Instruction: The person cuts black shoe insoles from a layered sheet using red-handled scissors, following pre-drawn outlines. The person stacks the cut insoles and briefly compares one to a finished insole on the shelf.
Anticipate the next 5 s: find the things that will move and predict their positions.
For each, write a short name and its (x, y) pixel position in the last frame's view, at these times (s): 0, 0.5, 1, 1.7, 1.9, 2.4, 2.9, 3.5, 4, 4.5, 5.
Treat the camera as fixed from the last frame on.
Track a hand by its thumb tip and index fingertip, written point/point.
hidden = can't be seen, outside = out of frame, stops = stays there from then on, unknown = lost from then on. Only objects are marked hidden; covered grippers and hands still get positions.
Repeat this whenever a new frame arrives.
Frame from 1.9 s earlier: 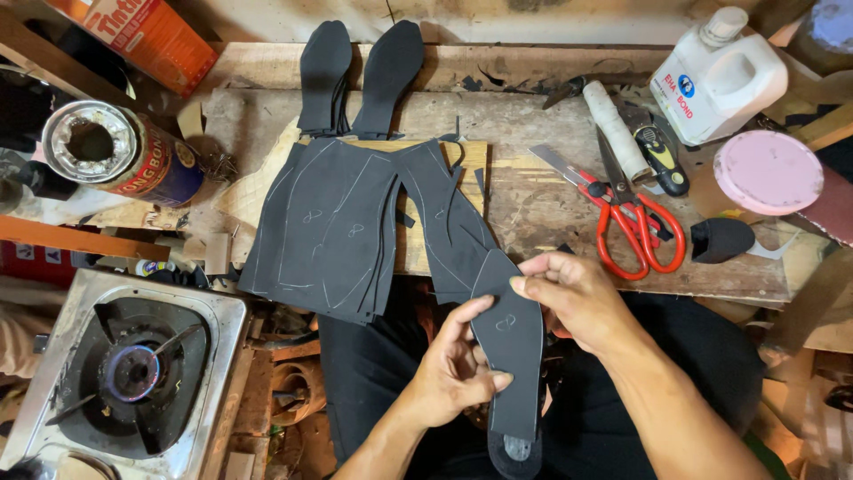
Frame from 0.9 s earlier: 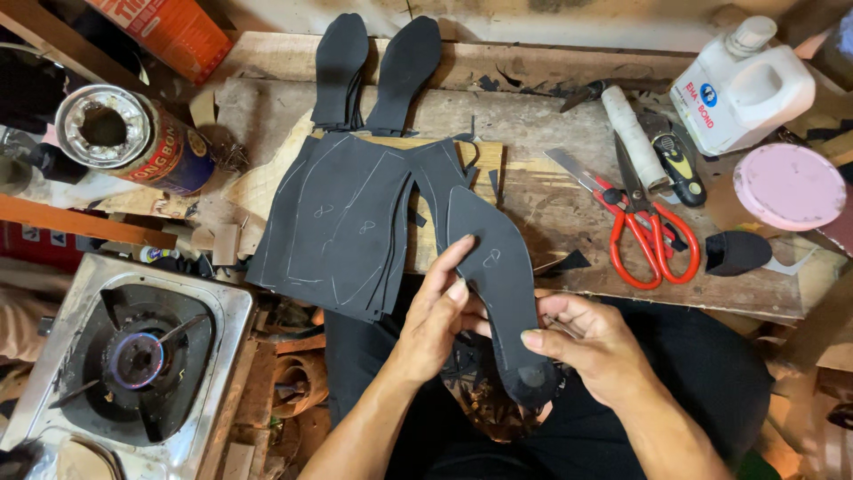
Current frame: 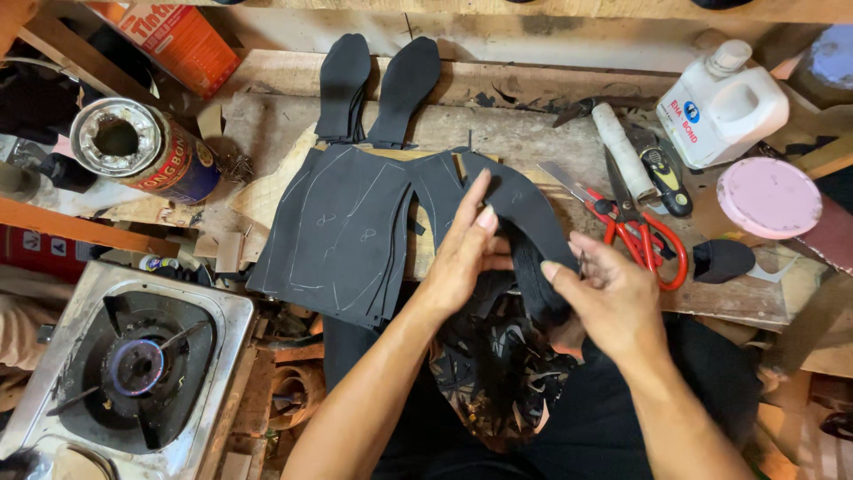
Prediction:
black insole piece marked 8: (525, 213) (535, 196) (522, 201) (518, 283) (526, 290) (521, 290) (520, 297) (518, 297) (511, 305) (521, 289) (537, 279)
black heeled shoe sole: (532, 264) (531, 235) (514, 221) (513, 294) (520, 301) (518, 300) (519, 307) (517, 307) (514, 321) (538, 349) (560, 347)
thin silver pen refill: (582, 264) hidden hidden (590, 295) (575, 300) (569, 299) (567, 310) (567, 311) (589, 259) (575, 315) (591, 311)
left hand: (488, 217)/(484, 178) (488, 188)/(472, 159) (512, 211)/(482, 164) (484, 261)/(470, 224) (495, 271)/(480, 232) (489, 273)/(492, 239) (488, 276)/(490, 249) (486, 275)/(488, 247) (476, 270)/(482, 242) (485, 247)/(492, 233) (500, 232)/(510, 233)
right hand: (548, 269)/(572, 236) (560, 250)/(583, 222) (530, 257)/(555, 222) (536, 327)/(574, 283) (521, 330)/(563, 288) (520, 331)/(556, 285) (522, 335)/(556, 297) (515, 336)/(552, 300) (583, 307)/(578, 279) (534, 329)/(536, 319) (554, 320)/(546, 302)

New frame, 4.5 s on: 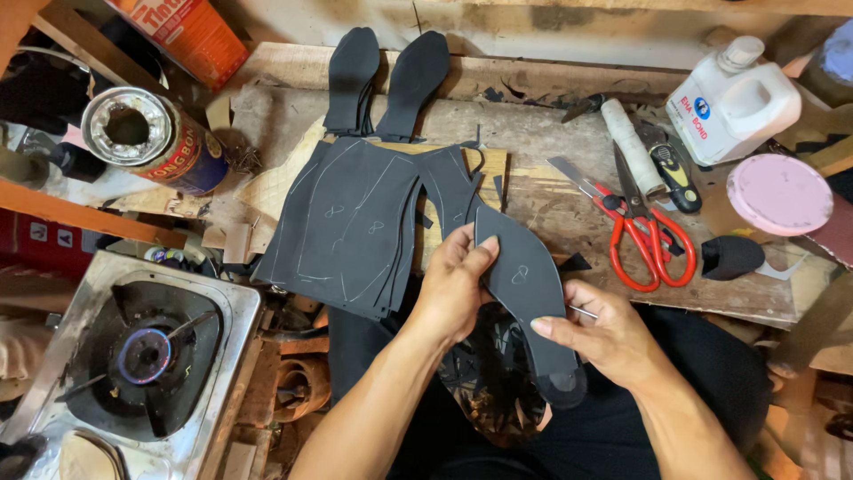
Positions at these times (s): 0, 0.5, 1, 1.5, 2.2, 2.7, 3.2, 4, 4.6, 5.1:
black insole piece marked 8: (528, 284) (544, 274) (557, 256) (563, 251) (541, 185) (510, 239) (427, 246) (485, 279) (496, 279) (496, 289)
black heeled shoe sole: (544, 344) (567, 342) (572, 314) (579, 312) (532, 203) (524, 210) (531, 218) stops
red-handled scissors: (640, 219) (640, 219) (640, 219) (640, 219) (640, 219) (640, 219) (640, 219) (634, 218) (571, 341) (557, 353)
thin silver pen refill: (581, 311) (597, 307) hidden hidden (588, 230) (564, 239) (571, 234) (582, 226) stops
left hand: (492, 241)/(499, 228) (507, 226)/(517, 227) (557, 295)/(541, 245) (547, 301)/(534, 240) (533, 216)/(527, 208) (513, 254)/(500, 179) (420, 244)/(416, 237) (476, 267)/(479, 251) (497, 276)/(494, 245) (496, 285)/(493, 251)
right hand: (540, 324)/(542, 315) (560, 315)/(553, 297) (579, 302)/(558, 289) (583, 300)/(562, 290) (541, 262)/(586, 214) (541, 286)/(555, 234) (592, 237)/(594, 215) (653, 273)/(668, 234) (554, 383)/(564, 368) (545, 393)/(537, 361)

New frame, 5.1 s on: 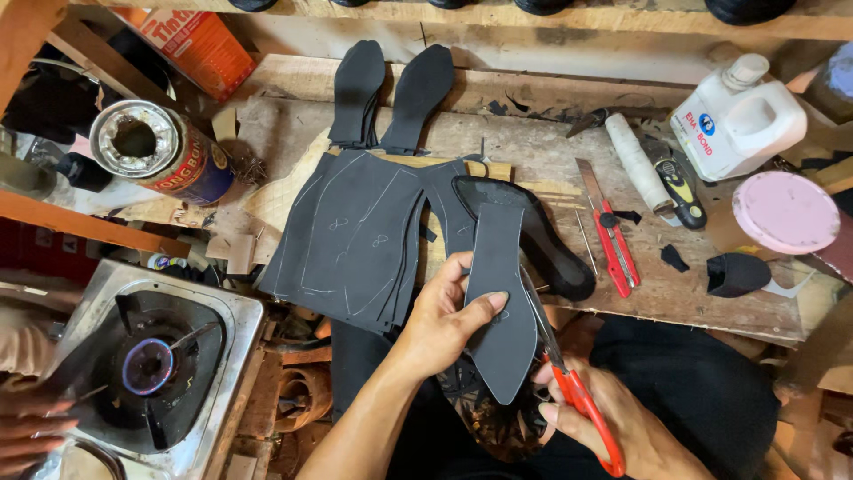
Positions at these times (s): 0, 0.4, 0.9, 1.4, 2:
black insole piece marked 8: (500, 304) (496, 306) (496, 307) (498, 311) (510, 324)
left hand: (500, 299)/(497, 266) (496, 303)/(494, 268) (497, 304)/(494, 270) (497, 304)/(493, 271) (511, 318)/(508, 280)
right hand: (548, 409)/(541, 376) (547, 415)/(540, 383) (547, 419)/(539, 391) (548, 416)/(551, 407) (543, 402)/(535, 395)

